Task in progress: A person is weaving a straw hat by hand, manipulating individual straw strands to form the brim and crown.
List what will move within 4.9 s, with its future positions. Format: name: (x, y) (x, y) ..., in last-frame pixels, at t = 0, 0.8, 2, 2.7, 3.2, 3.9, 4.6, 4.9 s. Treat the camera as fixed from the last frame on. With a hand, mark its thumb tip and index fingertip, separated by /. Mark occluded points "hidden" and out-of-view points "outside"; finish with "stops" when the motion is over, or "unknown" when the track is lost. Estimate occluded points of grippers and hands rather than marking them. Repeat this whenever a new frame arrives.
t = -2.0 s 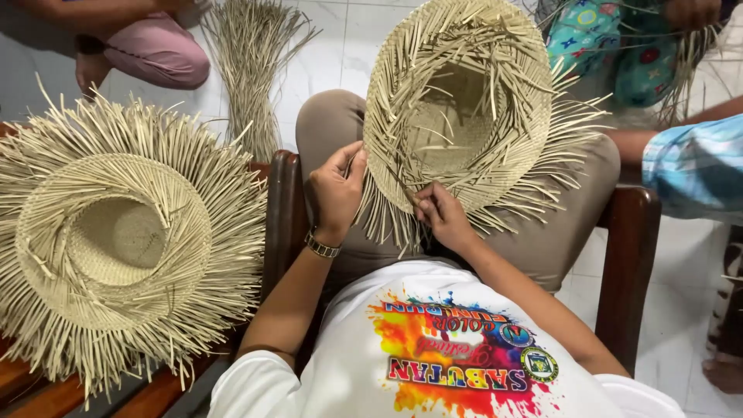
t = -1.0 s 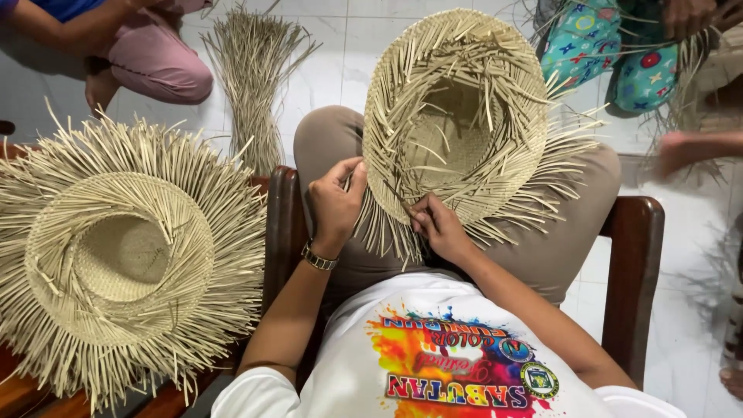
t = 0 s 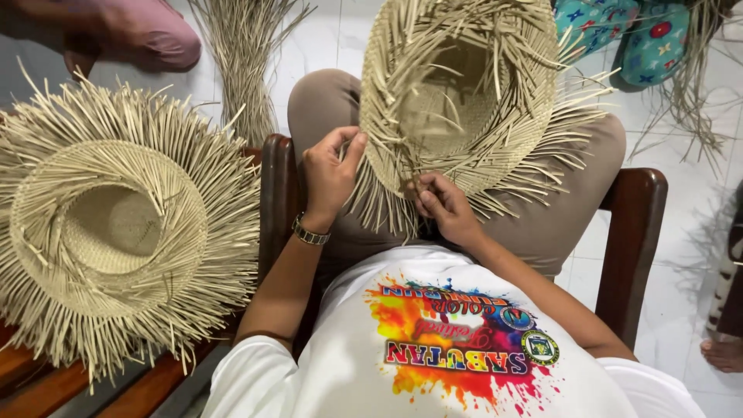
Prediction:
partly fringed woven straw hat: (457, 84) (476, 116) (474, 115) (473, 111) (478, 111) stops
thin metal weaving pick: (410, 174) hidden (387, 164) (384, 154) stops
left hand: (365, 137)/(367, 134) (339, 140)/(341, 141) (361, 135)/(364, 131) (359, 135)/(362, 131) (361, 138)/(365, 133) stops
right hand: (424, 191)/(415, 188) outside (403, 197)/(395, 173) (402, 193)/(393, 165) (393, 199)/(387, 167) (398, 190)/(392, 164) (402, 186)/(392, 162) (403, 185)/(394, 161)

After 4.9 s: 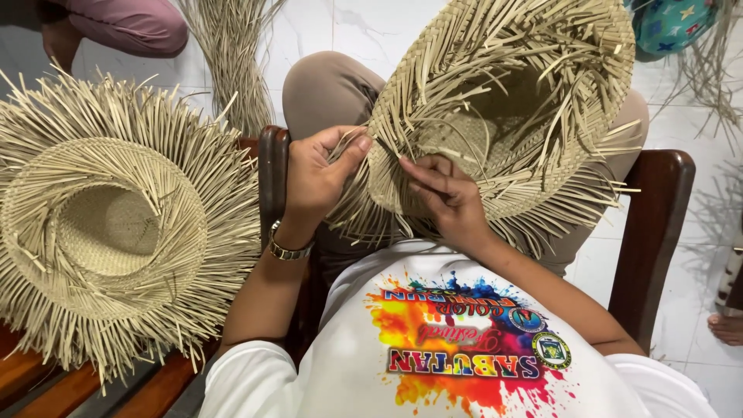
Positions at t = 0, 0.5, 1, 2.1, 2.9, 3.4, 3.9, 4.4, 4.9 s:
left hand: (369, 140)/(370, 136) (363, 130)/(369, 130) (363, 131)/(370, 131) (335, 126)/(351, 129) (357, 144)/(354, 148) (366, 131)/(362, 131) (366, 134)/(361, 132) (374, 132)/(354, 113) (378, 132)/(373, 126)
right hand: (415, 186)/(405, 161) (408, 186)/(400, 162) (403, 185)/(396, 158) (404, 182)/(398, 159) (397, 179)/(396, 155) (397, 180)/(394, 157) (400, 178)/(395, 157) (401, 176)/(395, 157) (401, 171)/(398, 146)

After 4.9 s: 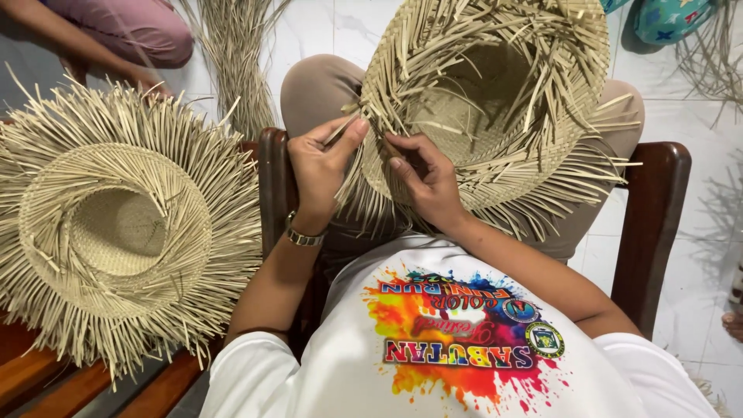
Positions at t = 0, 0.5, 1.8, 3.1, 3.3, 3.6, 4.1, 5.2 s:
thin metal weaving pick: (387, 144) (386, 143) (393, 158) (407, 120) (409, 114) stops
left hand: (366, 118)/(362, 113) (361, 109)/(354, 106) (370, 109)/(363, 107) (359, 108)/(356, 101) (360, 107)/(357, 101) (366, 107)/(362, 103) (366, 99)/(366, 96) (364, 114)/(360, 107)
right hand: (392, 157)/(388, 133) (389, 158)/(385, 135) (407, 166)/(393, 155) (374, 137)/(382, 137) stops

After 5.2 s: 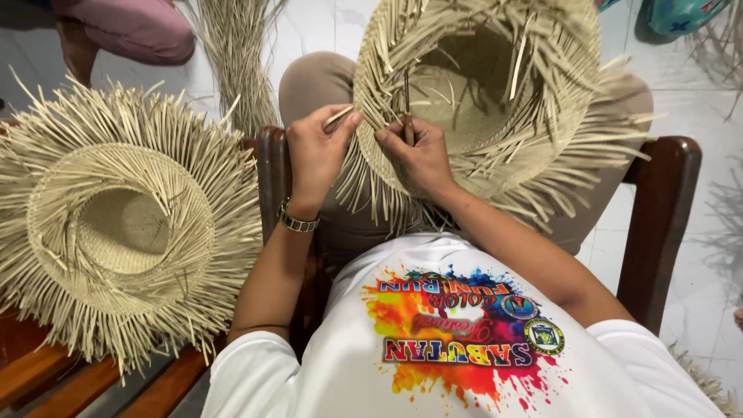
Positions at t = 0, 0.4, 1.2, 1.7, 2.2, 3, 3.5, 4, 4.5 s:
partly fringed woven straw hat: (478, 79) (458, 75) (459, 74) (460, 72) (460, 74) stops
thin metal weaving pick: (407, 113) (384, 136) (382, 136) (376, 137) (378, 137) (379, 138) (376, 137) stops
left hand: (359, 115)/(354, 107) (349, 126)/(348, 121) (346, 126)/(348, 121) (345, 125)/(347, 120) (347, 127)/(347, 120) (349, 130)/(349, 123) (344, 129)/(347, 125) stops
right hand: (371, 134)/(379, 134) (405, 155)/(390, 130) (406, 155)/(389, 139) (403, 152)/(386, 136) (408, 151)/(389, 134) (411, 155)/(388, 138) (403, 151)/(387, 139) stops

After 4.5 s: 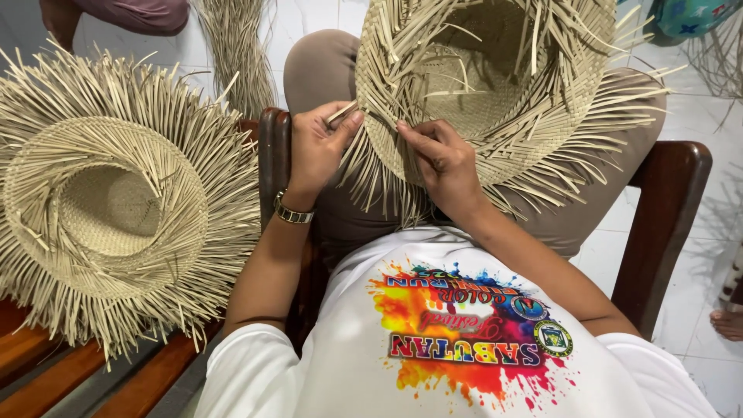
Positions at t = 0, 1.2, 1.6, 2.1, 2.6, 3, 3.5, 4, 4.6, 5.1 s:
partly fringed woven straw hat: (484, 66) (473, 48) (467, 52) (475, 50) (477, 47) (478, 47) (478, 49) (477, 50) (472, 48) (458, 47)
thin metal weaving pick: (389, 122) (382, 111) (382, 110) (389, 114) (389, 113) (389, 114) (390, 113) (390, 114) (390, 120) (382, 137)
left hand: (357, 115)/(362, 112) (343, 94)/(348, 96) (342, 99)/(349, 102) (318, 91)/(333, 94) (348, 112)/(347, 115) (352, 99)/(345, 96) (350, 92)/(347, 93) (353, 93)/(348, 90) (371, 103)/(368, 102) (358, 107)/(365, 111)
right hand: (416, 142)/(399, 125) (398, 131)/(392, 117) (397, 126)/(393, 112) (399, 129)/(399, 119) (395, 129)/(398, 121) (399, 131)/(398, 118) (399, 131)/(398, 120) (398, 130)/(397, 117) (393, 132)/(394, 123) (394, 153)/(386, 140)

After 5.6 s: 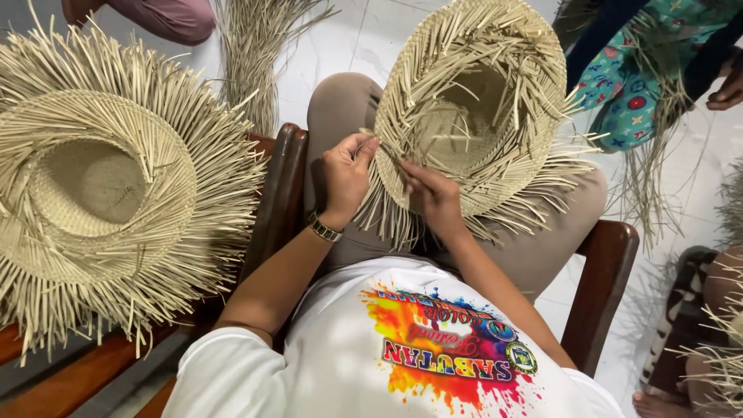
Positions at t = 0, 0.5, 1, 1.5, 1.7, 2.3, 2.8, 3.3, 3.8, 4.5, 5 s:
partly fringed woven straw hat: (469, 107) (467, 108) (472, 108) (475, 113) (475, 112) (474, 110) (474, 110) (475, 110) (476, 111) (477, 111) (476, 121)
thin metal weaving pick: (392, 157) (403, 165) (412, 170) (412, 177) (412, 174) (413, 161) (399, 151) (401, 154) (400, 152) (405, 152) (425, 169)
right hand: (416, 180)/(401, 163) (430, 188)/(417, 173) (429, 191)/(419, 173) (417, 186)/(414, 176) (413, 190)/(413, 183) (419, 179)/(414, 164) (410, 171)/(409, 157) (412, 171)/(413, 155) (409, 172)/(411, 157) (415, 168)/(416, 158) (426, 177)/(425, 170)

